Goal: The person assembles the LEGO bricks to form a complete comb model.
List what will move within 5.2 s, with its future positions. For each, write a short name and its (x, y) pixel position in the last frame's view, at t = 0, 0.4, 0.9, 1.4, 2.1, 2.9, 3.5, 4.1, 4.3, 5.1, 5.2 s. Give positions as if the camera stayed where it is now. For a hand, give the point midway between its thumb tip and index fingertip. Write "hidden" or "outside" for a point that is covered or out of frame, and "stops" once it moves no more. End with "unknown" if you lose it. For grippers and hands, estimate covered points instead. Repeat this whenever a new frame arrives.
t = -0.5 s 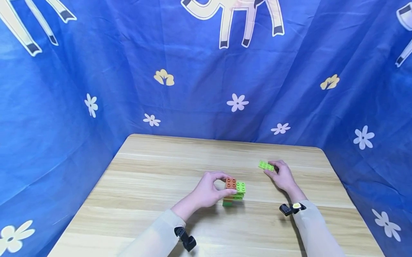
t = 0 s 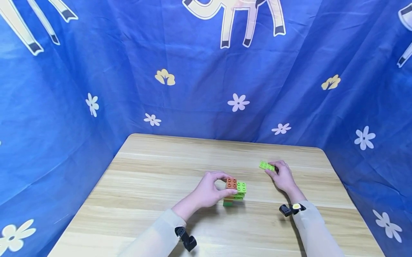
lime green flat LEGO plate: (268, 166) (268, 167) (267, 164) (260, 161) (252, 165) (242, 175) (238, 180) stops
right hand: (258, 167) (258, 167) (257, 164) (250, 162) (241, 166) (231, 176) (227, 183) stops

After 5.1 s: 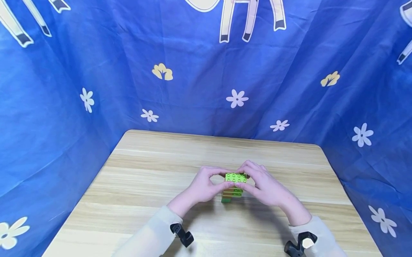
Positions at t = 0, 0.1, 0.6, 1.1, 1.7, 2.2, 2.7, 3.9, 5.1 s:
lime green flat LEGO plate: (236, 178) (236, 178) (236, 178) (236, 178) (236, 178) (236, 179) (236, 178) (237, 173) (236, 164)
orange and green LEGO comb assembly: (230, 189) (231, 189) (231, 189) (231, 190) (231, 190) (231, 190) (231, 190) (232, 186) (232, 180)
left hand: (224, 180) (224, 180) (224, 180) (224, 180) (224, 180) (224, 181) (224, 180) (221, 174) (219, 171)
right hand: (224, 181) (224, 181) (224, 182) (224, 182) (225, 182) (225, 183) (225, 182) (225, 174) (227, 170)

